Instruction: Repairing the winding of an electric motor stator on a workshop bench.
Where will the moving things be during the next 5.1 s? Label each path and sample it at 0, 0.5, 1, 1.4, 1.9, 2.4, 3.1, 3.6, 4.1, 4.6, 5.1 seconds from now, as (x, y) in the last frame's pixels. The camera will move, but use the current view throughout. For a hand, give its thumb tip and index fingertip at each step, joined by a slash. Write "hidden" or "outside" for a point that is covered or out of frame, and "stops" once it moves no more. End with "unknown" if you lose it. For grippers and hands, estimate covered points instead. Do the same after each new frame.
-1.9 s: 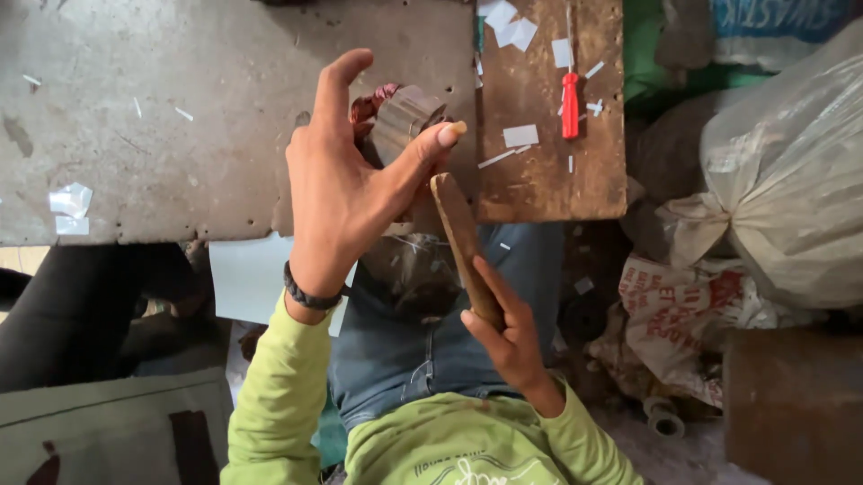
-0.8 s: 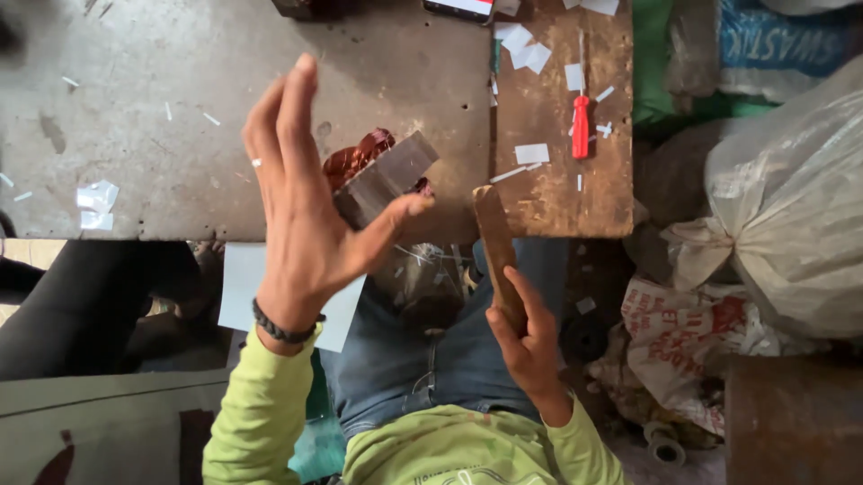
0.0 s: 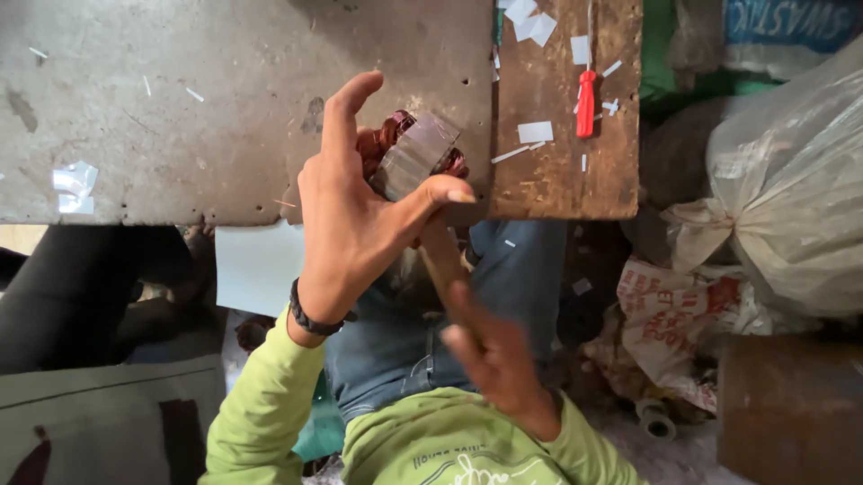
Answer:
motor stator with copper windings: (414, 158) (416, 148) (413, 149) (416, 146) (408, 152) (414, 143) (412, 138) (415, 140) (416, 147) (418, 138) (428, 119)
wooden mallet stick: (448, 269) (534, 283) (462, 267) (495, 253) (540, 259) (694, 365) (456, 252) (489, 259) (466, 267) (630, 342) (495, 244)
left hand: (472, 187)/(373, 83) (474, 179)/(366, 75) (472, 162)/(364, 67) (465, 191)/(326, 60) (446, 158)/(365, 80) (463, 177)/(363, 78) (472, 159)/(365, 60) (461, 159)/(355, 56) (467, 160)/(376, 70) (473, 144)/(377, 51) (482, 158)/(367, 49)
right hand: (452, 336)/(459, 287) (476, 333)/(480, 294) (459, 329)/(472, 281) (482, 322)/(499, 268) (523, 335)/(551, 278) (458, 314)/(466, 270) (466, 306)/(481, 261) (485, 306)/(501, 259) (479, 327)/(486, 283) (513, 349)/(514, 335) (485, 313)/(500, 261)

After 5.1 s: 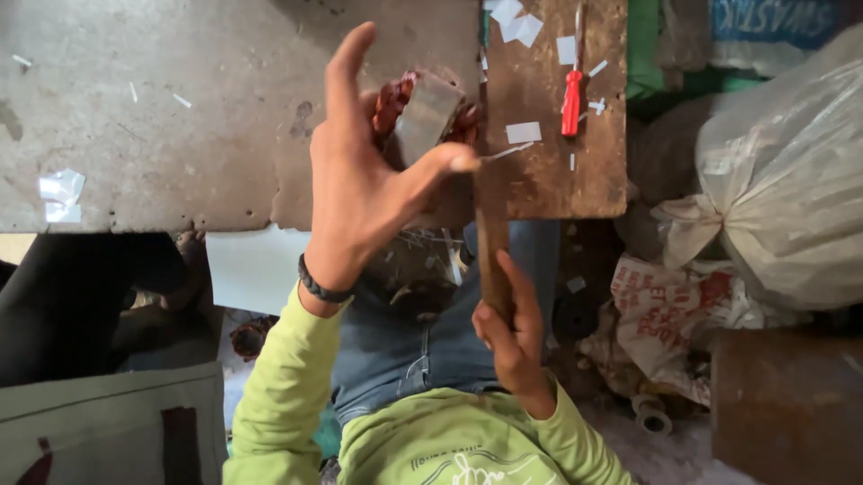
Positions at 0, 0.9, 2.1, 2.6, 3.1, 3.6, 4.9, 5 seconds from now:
motor stator with copper windings: (423, 119) (409, 139) (414, 169) (385, 160) (385, 162) (392, 160) (384, 160) (385, 160)
wooden mallet stick: (492, 242) (602, 280) (602, 108) (520, 43) (511, 31) (502, 47) stops
left hand: (477, 156)/(363, 52) (448, 132)/(373, 64) (360, 109)/(375, 88) (366, 109)/(350, 82) (338, 158)/(336, 67) (352, 138)/(347, 93) (402, 226)/(394, 187) (405, 222)/(394, 182)
right hand: (484, 311)/(497, 259) (520, 357)/(520, 327) (572, 181)/(612, 122) (485, 96)/(499, 37) (486, 99)/(501, 42) (499, 86)/(515, 43) (412, 202)/(375, 170) (410, 198)/(377, 168)

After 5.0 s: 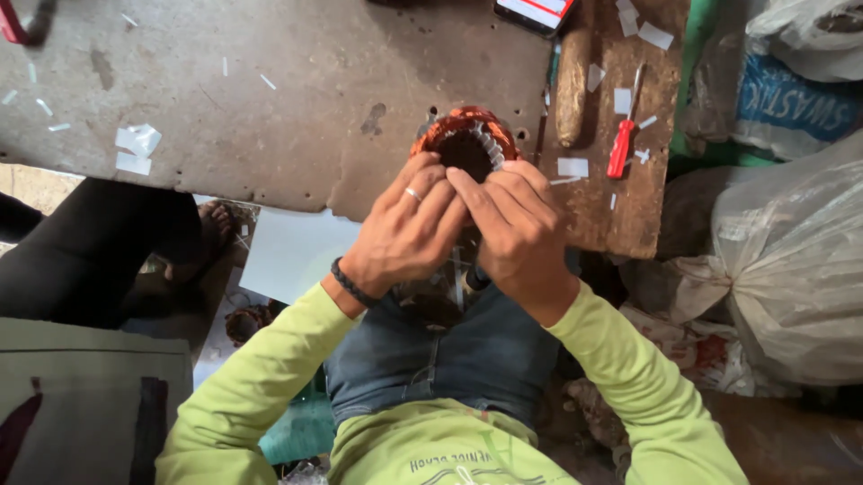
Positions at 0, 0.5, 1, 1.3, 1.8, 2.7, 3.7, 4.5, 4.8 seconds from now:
motor stator with copper windings: (464, 158) (478, 158) (498, 152) (502, 148) (500, 158) (509, 150) (494, 147) (520, 153) (528, 152)
left hand: (462, 221)/(463, 181) (517, 203)/(500, 169) (483, 230)/(498, 191) (497, 212)/(499, 177) (424, 186)/(433, 141) (462, 221)/(509, 179) (532, 242)/(522, 166) (504, 225)/(513, 179) (485, 229)/(518, 182)
right hand: (479, 198)/(458, 163) (545, 218)/(594, 160) (518, 212)/(494, 164) (514, 189)/(508, 159) (491, 224)/(511, 224) (499, 233)/(510, 158) (541, 209)/(581, 168) (532, 196)/(509, 163) (521, 228)/(527, 156)

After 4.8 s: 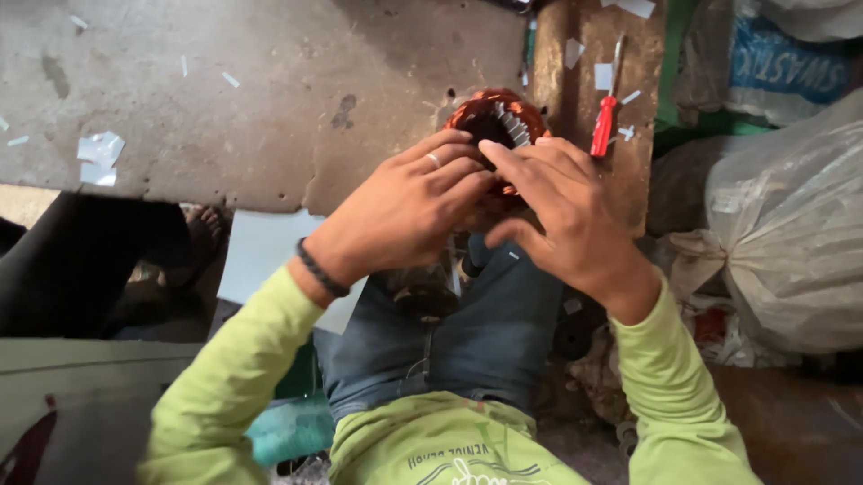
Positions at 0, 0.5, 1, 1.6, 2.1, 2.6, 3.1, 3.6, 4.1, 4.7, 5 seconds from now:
motor stator with copper windings: (495, 140) (502, 146) (495, 142) (502, 149) (506, 144) (504, 153) (489, 154) (492, 152) (493, 153) (478, 162) (478, 148)
left hand: (460, 222)/(489, 171) (478, 221)/(505, 183) (474, 202)/(485, 165) (531, 246)/(525, 171) (491, 226)/(504, 184) (468, 218)/(487, 168) (444, 234)/(434, 34) (493, 214)/(514, 145) (465, 231)/(430, 47) (426, 220)/(431, 110) (507, 243)/(497, 152)
right hand: (497, 219)/(495, 144) (506, 237)/(532, 148) (505, 190)/(480, 145) (546, 224)/(583, 171) (512, 226)/(525, 145) (538, 222)/(552, 127) (523, 197)/(509, 125) (506, 211)/(492, 197) (441, 191)/(494, 57) (490, 214)/(470, 194) (503, 214)/(495, 190)

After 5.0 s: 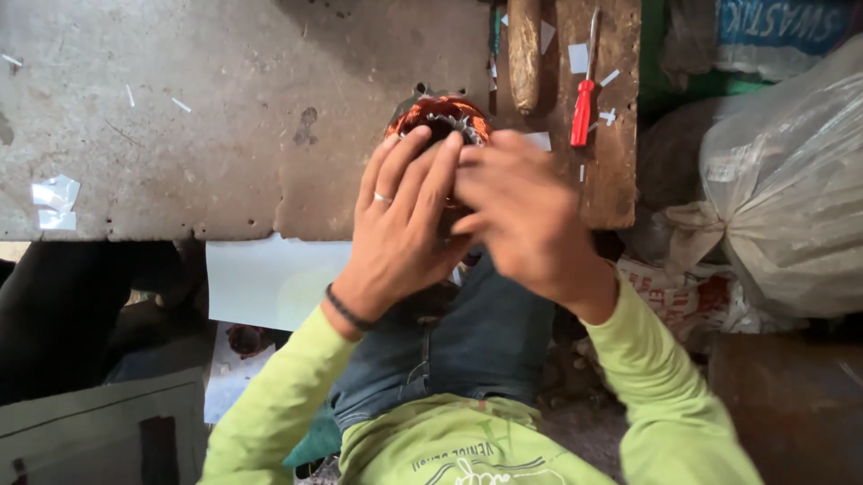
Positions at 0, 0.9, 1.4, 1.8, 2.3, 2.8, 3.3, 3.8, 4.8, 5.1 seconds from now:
motor stator with copper windings: (438, 145) (439, 145) (438, 155) (422, 160) (425, 163) (430, 158) (414, 168) (415, 154) stops
left hand: (484, 238)/(460, 147) (451, 236)/(463, 158) (448, 227)/(457, 184) (391, 239)/(411, 206) (393, 229)/(412, 212) (460, 221)/(452, 186) (408, 237)/(413, 198) (411, 228)/(418, 204) (376, 246)/(318, 179) (410, 216)/(427, 168)
right hand: (474, 211)/(463, 187) (535, 197)/(534, 174) (497, 206)/(524, 142) (461, 208)/(433, 143) (442, 214)/(429, 203) (570, 203)/(578, 156) (393, 204)/(384, 68) (449, 198)/(440, 200) (400, 279)/(400, 260) (449, 239)/(463, 202)

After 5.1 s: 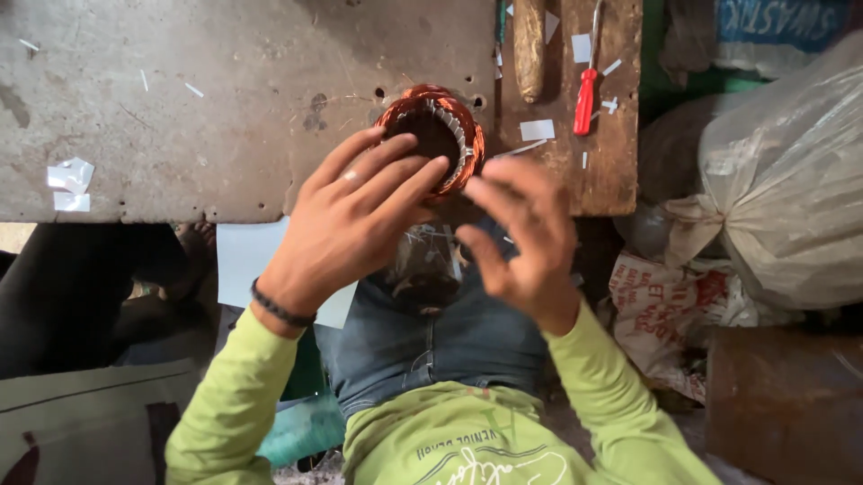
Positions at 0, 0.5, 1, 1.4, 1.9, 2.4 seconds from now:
motor stator with copper windings: (427, 141) (431, 143) (422, 150) (418, 158) (294, 149) (262, 87)
left hand: (422, 204)/(440, 156) (457, 206)/(456, 168) (473, 228)/(456, 189) (476, 212)/(438, 212) (300, 152)/(306, 177) (252, 84)/(267, 110)
right hand: (459, 227)/(474, 190) (517, 191)/(536, 150) (421, 162)/(400, 58) (592, 175)/(609, 130) (569, 147)/(599, 114) (567, 144)/(583, 120)

